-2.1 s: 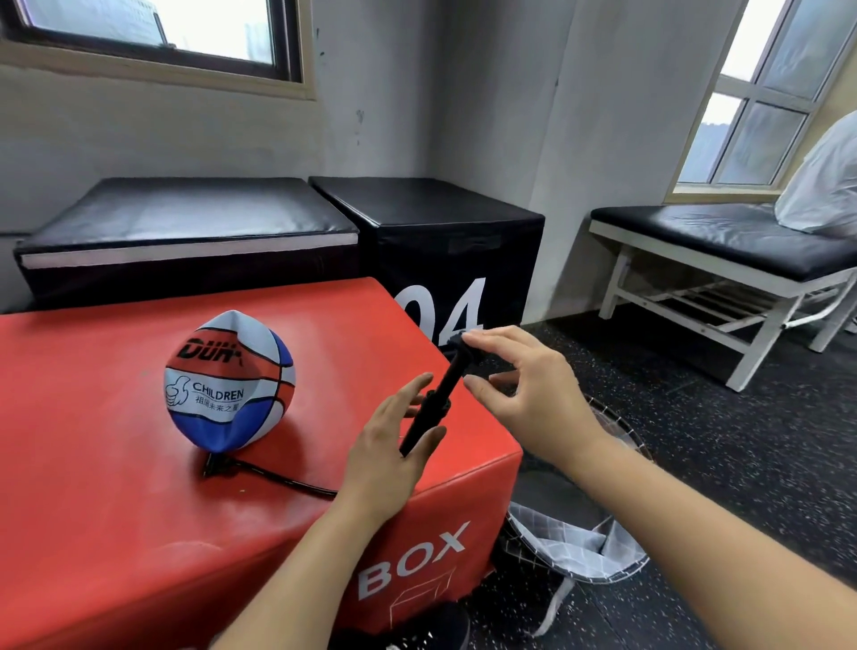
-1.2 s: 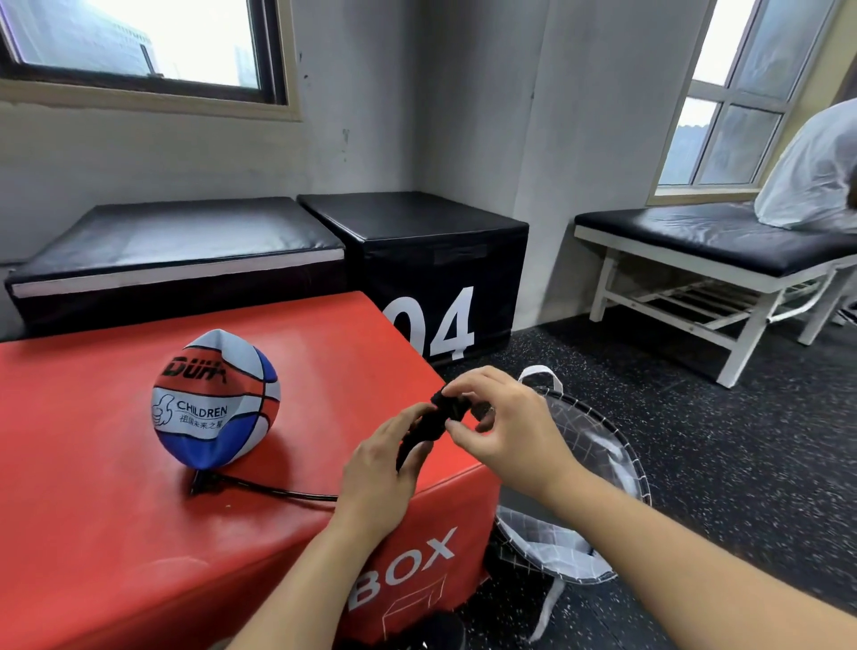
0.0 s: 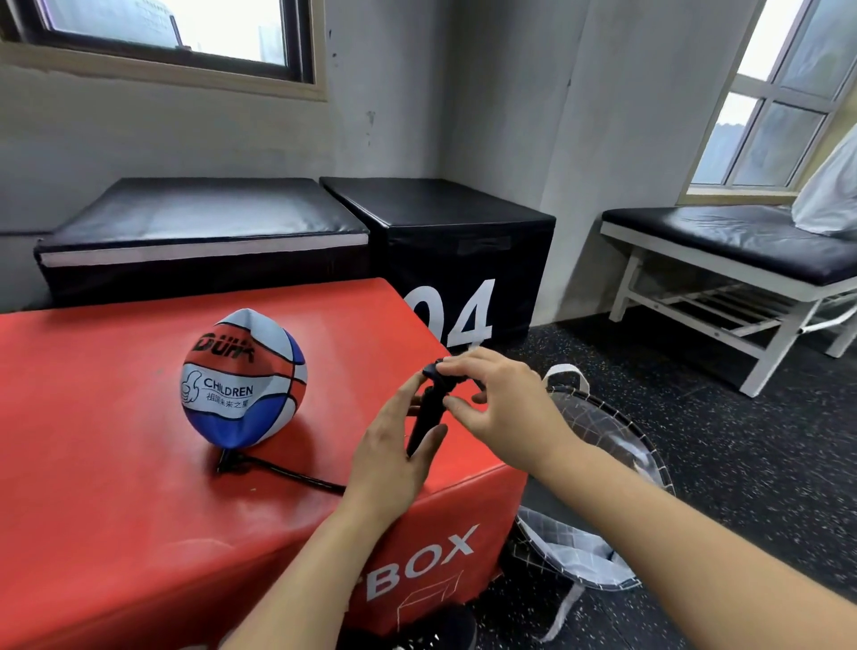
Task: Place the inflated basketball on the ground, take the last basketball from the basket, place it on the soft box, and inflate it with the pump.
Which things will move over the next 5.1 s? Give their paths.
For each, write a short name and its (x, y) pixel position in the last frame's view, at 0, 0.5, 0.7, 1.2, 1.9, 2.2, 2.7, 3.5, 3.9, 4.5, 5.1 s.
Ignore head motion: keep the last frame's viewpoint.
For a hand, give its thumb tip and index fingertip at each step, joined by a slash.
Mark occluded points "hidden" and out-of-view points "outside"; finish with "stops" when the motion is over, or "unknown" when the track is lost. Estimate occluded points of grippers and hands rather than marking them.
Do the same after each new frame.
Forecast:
black hand pump with hose: (428, 411) (460, 424) (472, 421) (461, 414) (436, 414) (442, 422) (460, 420) (435, 409) (436, 416) (459, 420) (445, 412)
left hand: (444, 424)/(424, 369) (462, 435)/(470, 400) (463, 434)/(474, 400) (465, 436)/(452, 376) (449, 428)/(427, 370) (452, 432)/(442, 382) (453, 435)/(464, 401) (441, 427)/(429, 372) (439, 429)/(428, 372) (457, 436)/(467, 399) (456, 429)/(438, 372)
right hand: (446, 398)/(434, 367) (485, 417)/(487, 394) (534, 380)/(535, 356) (542, 356)/(547, 298) (461, 404)/(451, 357) (456, 414)/(462, 389) (531, 360)/(531, 338) (471, 368)/(465, 333) (455, 404)/(451, 377) (541, 358)/(544, 331) (507, 345)/(506, 308)

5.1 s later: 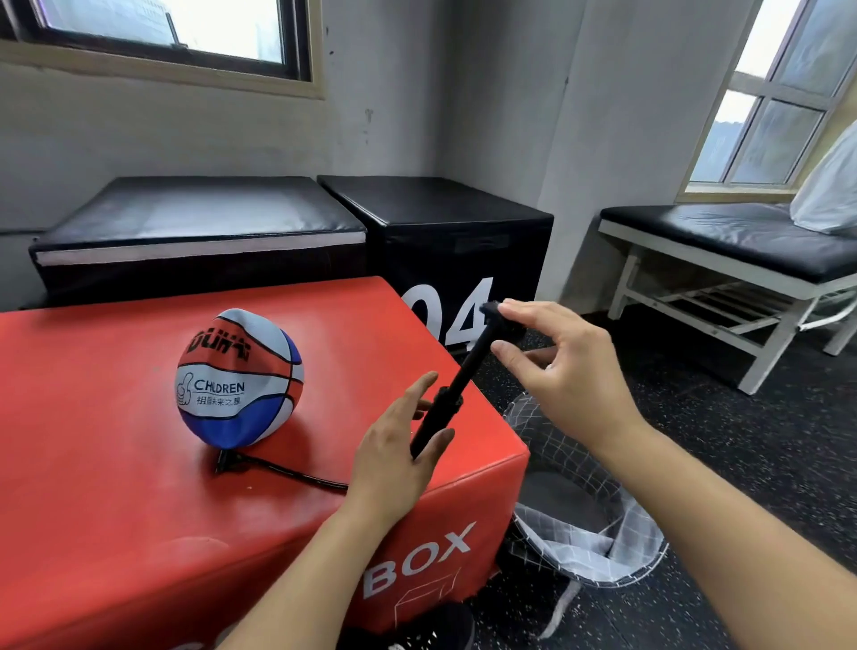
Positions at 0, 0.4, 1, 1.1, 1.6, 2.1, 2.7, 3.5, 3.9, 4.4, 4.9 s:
black hand pump with hose: (441, 410) (429, 408) (454, 421) (458, 417) (448, 409) (436, 407) (449, 420) (443, 408) (432, 407) (446, 421) (475, 417)
left hand: (452, 427)/(433, 370) (446, 424)/(423, 369) (459, 432)/(462, 395) (460, 433)/(465, 395) (456, 427)/(441, 370) (439, 425)/(423, 369) (453, 433)/(454, 394) (449, 431)/(433, 368) (439, 428)/(415, 366) (452, 433)/(457, 391) (463, 435)/(482, 398)
right hand: (502, 343)/(501, 306) (448, 385)/(444, 351) (480, 414)/(477, 395) (511, 382)/(507, 362) (519, 342)/(518, 304) (467, 379)/(459, 345) (464, 414)/(470, 386) (507, 337)/(510, 296) (457, 371)/(453, 340) (464, 409)/(470, 388) (584, 349)/(585, 330)

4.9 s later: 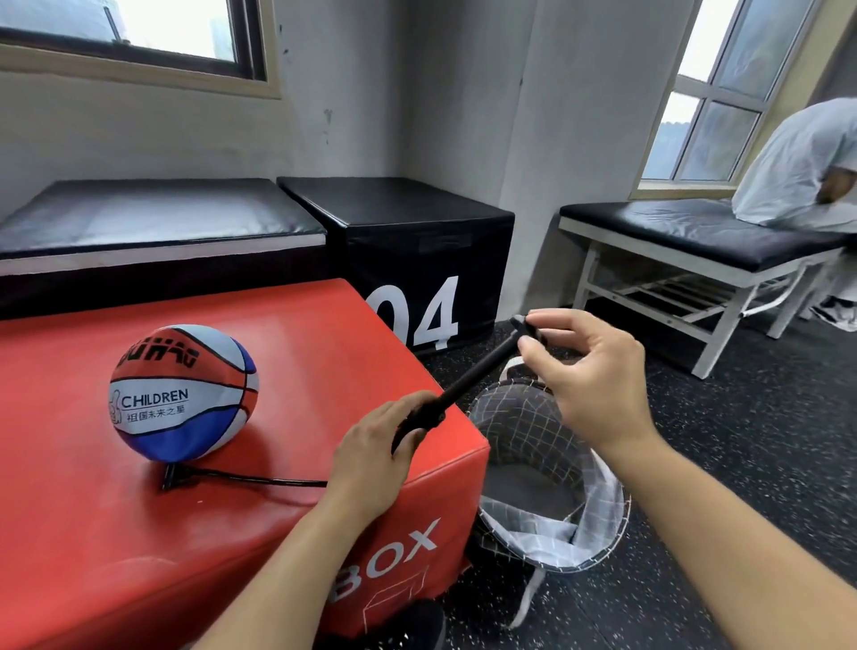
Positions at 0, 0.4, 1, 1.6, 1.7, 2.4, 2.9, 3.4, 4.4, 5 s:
black hand pump with hose: (426, 414) (402, 406) (402, 411) (430, 418) (433, 417) (405, 406) (402, 414) (423, 417) (391, 402) (403, 412)
left hand: (418, 433)/(435, 395) (408, 423)/(392, 364) (410, 426)/(400, 370) (425, 436)/(439, 398) (425, 433)/(438, 397) (401, 433)/(385, 374) (413, 436)/(402, 378) (420, 432)/(434, 398) (400, 422)/(380, 369) (406, 425)/(410, 383)
right hand: (527, 342)/(527, 323) (466, 334)/(467, 295) (422, 400)/(419, 371) (492, 381)/(490, 358) (526, 353)/(528, 328) (444, 357)/(443, 325) (421, 405)/(420, 370) (451, 408)/(446, 382) (417, 367)/(414, 322) (420, 398)/(423, 378)

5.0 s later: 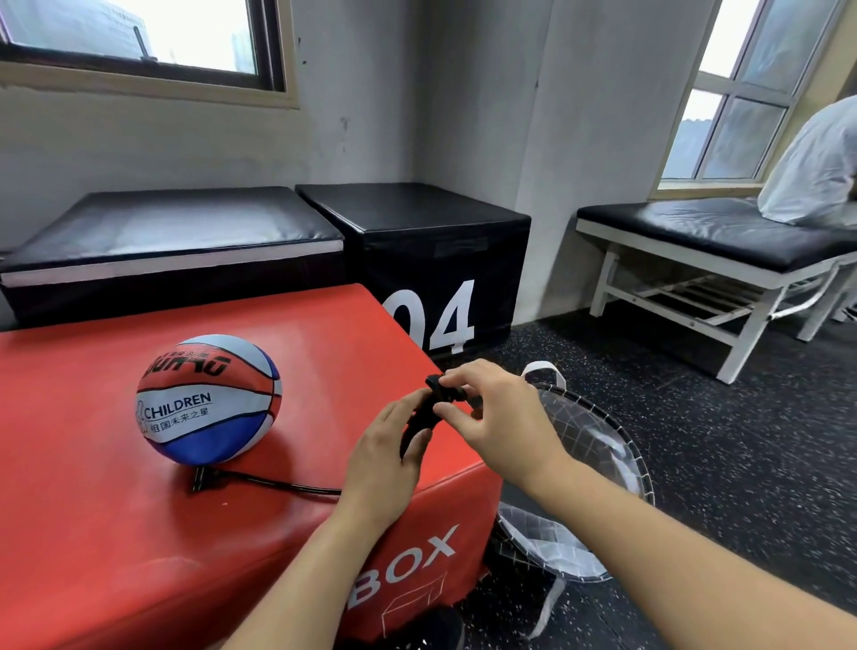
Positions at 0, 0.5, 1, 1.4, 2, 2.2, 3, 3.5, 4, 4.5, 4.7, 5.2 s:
black hand pump with hose: (422, 418) (445, 416) (429, 411) (417, 413) (434, 424) (442, 420) (424, 411) (412, 423) (438, 420) (440, 418) (433, 417) (413, 419)
left hand: (425, 431)/(429, 389) (434, 436)/(449, 395) (422, 432)/(418, 381) (412, 432)/(406, 381) (431, 442)/(440, 398) (432, 442)/(447, 396) (423, 436)/(407, 376) (423, 436)/(415, 384) (432, 437)/(441, 396) (441, 438)/(439, 393) (438, 437)/(422, 380) (429, 437)/(415, 382)
right hand: (439, 404)/(441, 384) (541, 338)/(542, 317) (479, 357)/(479, 327) (436, 397)/(434, 366) (445, 418)/(452, 390) (471, 399)/(467, 377) (466, 356)/(469, 325) (423, 403)/(426, 377) (472, 393)/(473, 372) (524, 342)/(528, 317) (501, 346)/(504, 321) (427, 399)/(429, 371)

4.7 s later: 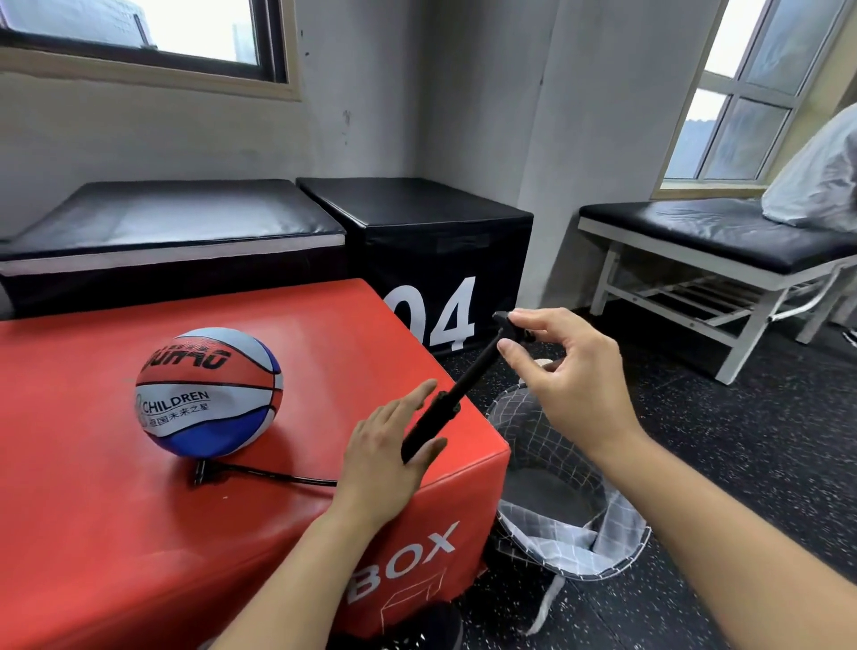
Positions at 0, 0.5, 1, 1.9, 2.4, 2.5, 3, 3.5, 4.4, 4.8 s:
black hand pump with hose: (438, 413) (417, 415) (446, 422) (427, 408) (418, 416) (419, 419) (448, 417) (438, 411) (440, 416) (456, 417)
left hand: (442, 433)/(427, 376) (433, 434)/(419, 378) (444, 439)/(451, 398) (433, 434)/(414, 372) (432, 426)/(415, 370) (432, 426)/(427, 386) (445, 432)/(453, 398) (443, 424)/(426, 366) (442, 429)/(447, 388) (449, 434)/(462, 397)
right hand: (508, 343)/(512, 317) (432, 395)/(434, 367) (470, 418)/(467, 394) (476, 363)/(471, 319) (431, 409)/(430, 375) (433, 415)/(435, 383) (524, 360)/(527, 334) (503, 347)/(506, 314) (457, 406)/(461, 389) (541, 358)/(543, 339)

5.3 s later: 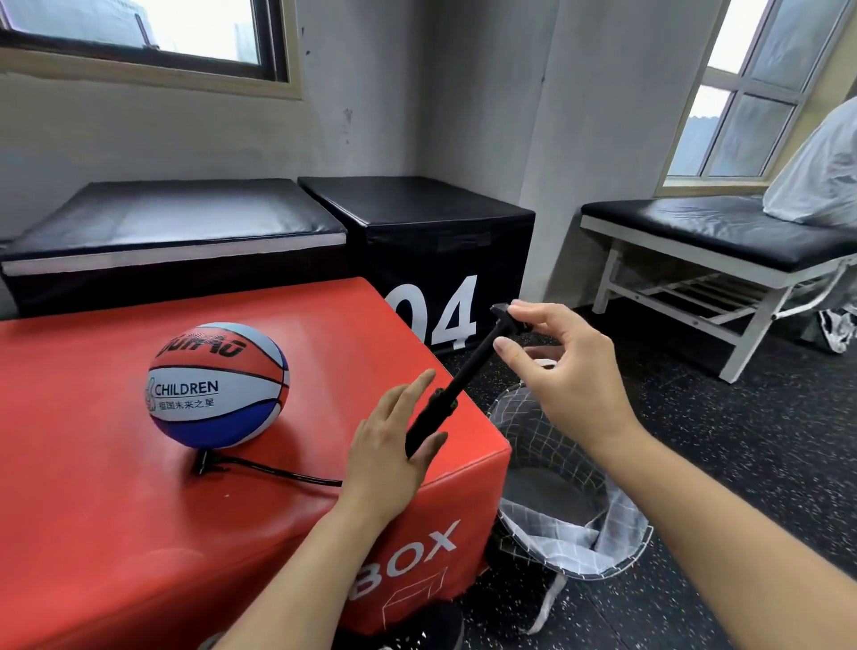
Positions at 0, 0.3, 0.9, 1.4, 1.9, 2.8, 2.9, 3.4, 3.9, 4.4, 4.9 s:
black hand pump with hose: (437, 409) (424, 406) (435, 415) (454, 416) (435, 408) (437, 414) (444, 414) (457, 416) (432, 406) (435, 412) (459, 417)
left hand: (444, 431)/(429, 367) (437, 428)/(419, 365) (442, 427)/(444, 388) (450, 433)/(458, 394) (439, 430)/(420, 371) (438, 426)/(438, 386) (441, 429)/(446, 390) (446, 433)/(459, 393) (431, 425)/(418, 371) (449, 422)/(442, 381) (451, 433)/(463, 392)
right hand: (502, 340)/(509, 310) (457, 367)/(458, 335) (452, 408)/(453, 388) (533, 366)/(536, 340) (508, 336)/(511, 301) (450, 403)/(452, 380) (460, 406)/(464, 386) (558, 346)/(561, 327) (478, 350)/(477, 326) (450, 410)/(448, 383) (526, 378)/(527, 354)

